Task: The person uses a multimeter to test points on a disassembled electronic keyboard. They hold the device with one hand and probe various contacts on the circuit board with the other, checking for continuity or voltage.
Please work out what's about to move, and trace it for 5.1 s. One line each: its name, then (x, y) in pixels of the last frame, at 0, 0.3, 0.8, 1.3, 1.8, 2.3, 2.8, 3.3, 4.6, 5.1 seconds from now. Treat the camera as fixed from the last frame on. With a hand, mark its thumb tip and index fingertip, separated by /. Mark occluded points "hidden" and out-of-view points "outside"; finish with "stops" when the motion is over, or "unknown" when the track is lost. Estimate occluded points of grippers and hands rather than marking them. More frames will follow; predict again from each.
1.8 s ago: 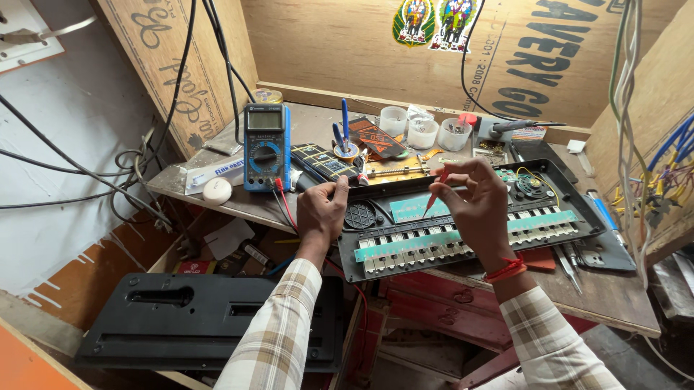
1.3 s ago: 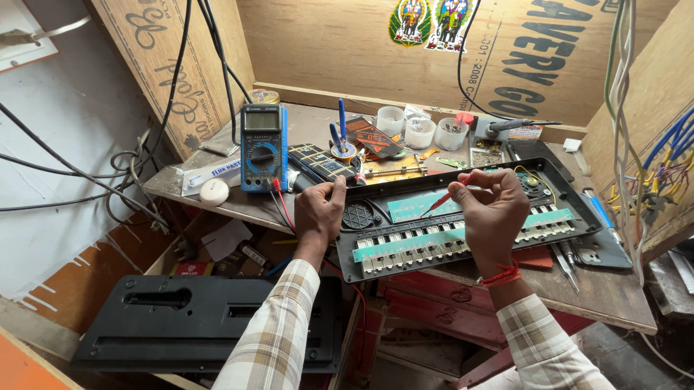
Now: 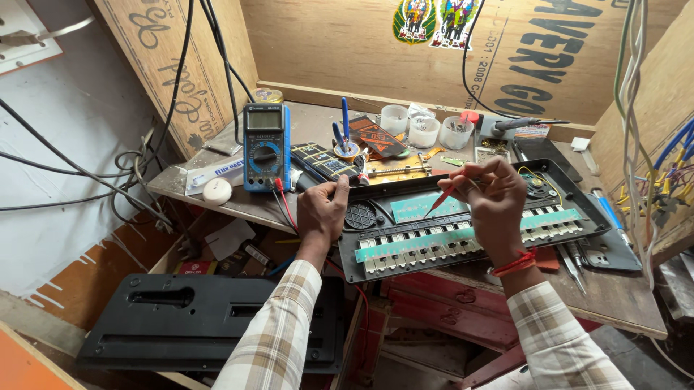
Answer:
red precision screwdriver: (446, 194) (444, 193) (441, 193) (431, 195) (450, 198) (424, 192) (422, 193) (424, 194) (451, 195) (446, 191)
right hand: (459, 177)/(468, 173) (457, 180)/(464, 173) (450, 178)/(458, 174) (428, 188)/(438, 174) (458, 180)/(478, 177) (412, 182)/(428, 174) (420, 181)/(426, 176) (412, 190)/(424, 173) (474, 175)/(472, 166) (463, 172)/(470, 162)

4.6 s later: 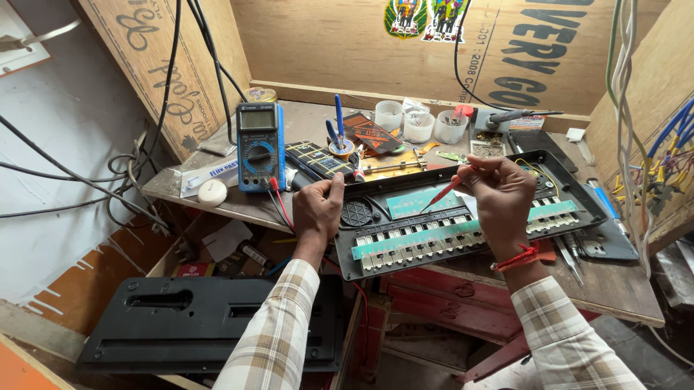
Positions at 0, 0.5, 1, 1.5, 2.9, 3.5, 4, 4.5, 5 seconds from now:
red precision screwdriver: (447, 190) (442, 185) (443, 183) (432, 182) (591, 201) hidden hidden (603, 240) (527, 256)
silver precision screwdriver: (568, 258) (568, 258) (568, 258) (568, 258) (568, 258) (568, 258) (577, 253) (584, 239) (536, 260)
right hand: (470, 169)/(468, 160) (459, 166)/(465, 156) (451, 163)/(462, 158) (435, 167)/(442, 155) (562, 209)/(560, 210) (591, 280)/(606, 278) (578, 271)/(592, 262) (589, 247)/(581, 236) (530, 262)/(519, 253)

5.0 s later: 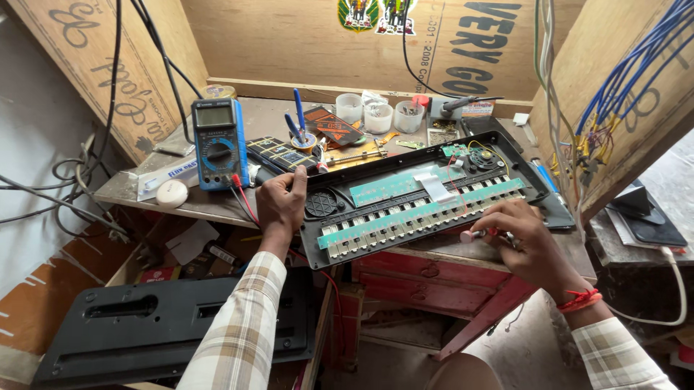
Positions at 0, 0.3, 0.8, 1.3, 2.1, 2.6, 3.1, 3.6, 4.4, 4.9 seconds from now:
red precision screwdriver: (483, 233) (479, 248) (496, 242) (485, 249) (528, 229) (522, 231) stops
silver precision screwdriver: (488, 235) (474, 258) (493, 248) (518, 244) (555, 242) (565, 181) (427, 155) (397, 170) (397, 176) (388, 175)
right hand: (487, 239)/(476, 231) (472, 256)/(464, 249) (484, 249)/(481, 242) (498, 249)/(496, 233) (536, 245)/(543, 244) (561, 185)/(549, 168) (431, 144)/(440, 113) (399, 159)/(420, 141) (400, 164)/(418, 146) (389, 168)/(398, 149)

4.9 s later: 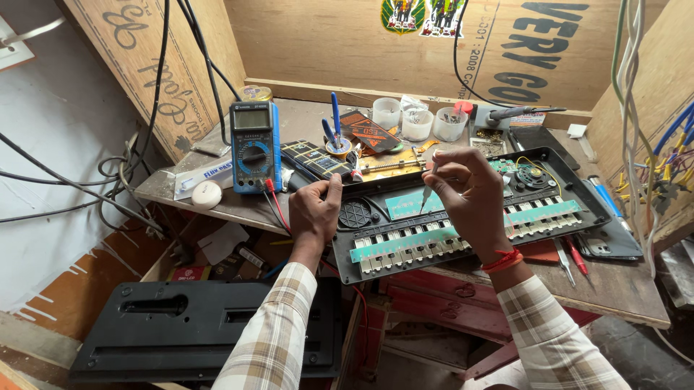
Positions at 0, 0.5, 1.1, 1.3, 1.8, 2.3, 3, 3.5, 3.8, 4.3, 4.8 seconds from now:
silver precision screwdriver: (427, 188) (439, 186) (442, 188) (442, 185) (443, 183) (435, 183) (440, 188) (423, 187) (417, 190) (430, 184) (426, 187)
right hand: (427, 178)/(438, 159) (446, 177)/(460, 155) (449, 178)/(471, 158) (449, 177)/(465, 155) (446, 176)/(466, 153) (434, 179)/(453, 152) (441, 181)/(462, 163) (419, 191)/(426, 167) (418, 188)/(417, 171) (426, 181)/(441, 156) (430, 187)/(433, 164)

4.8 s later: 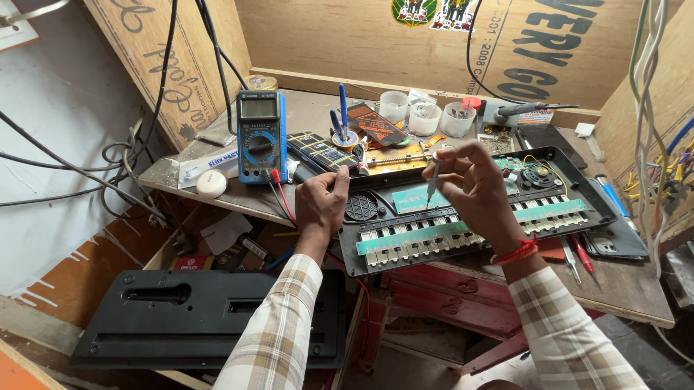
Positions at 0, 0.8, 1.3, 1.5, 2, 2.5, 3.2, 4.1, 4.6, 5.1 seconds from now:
red precision screwdriver: (583, 257) (583, 257) (583, 257) (583, 257) (583, 257) (583, 257) (583, 257) (583, 257) (589, 264) (592, 272)
silver precision screwdriver: (433, 182) (450, 180) (491, 185) (580, 185) (606, 250) (597, 258) (584, 257) (586, 251) stops
right hand: (437, 182)/(441, 159) (463, 175)/(477, 152) (477, 192)/(505, 167) (571, 196)/(585, 164) (596, 267)/(597, 251) (586, 260)/(590, 245) (584, 267)/(588, 251) (577, 269)/(588, 272) (588, 287)/(602, 291) (592, 295)/(597, 287)

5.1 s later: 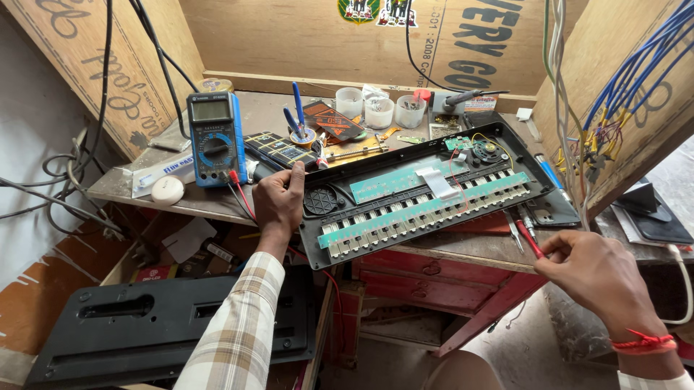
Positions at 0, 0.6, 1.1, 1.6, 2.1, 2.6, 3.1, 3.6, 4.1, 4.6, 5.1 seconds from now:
red precision screwdriver: (530, 239) (531, 236) (513, 190) (407, 136) (407, 162) (402, 166) (405, 167) (400, 165) (375, 174) (396, 176) (406, 175)
right hand: (540, 263)/(544, 256) (542, 257)/(547, 243) (511, 209)/(531, 167) (399, 153)/(426, 110) (404, 174)/(425, 140) (401, 177)/(419, 145) (404, 168)/(426, 145) (405, 165)/(417, 138) (383, 168)/(366, 149) (402, 167)/(421, 149) (405, 172)/(430, 155)

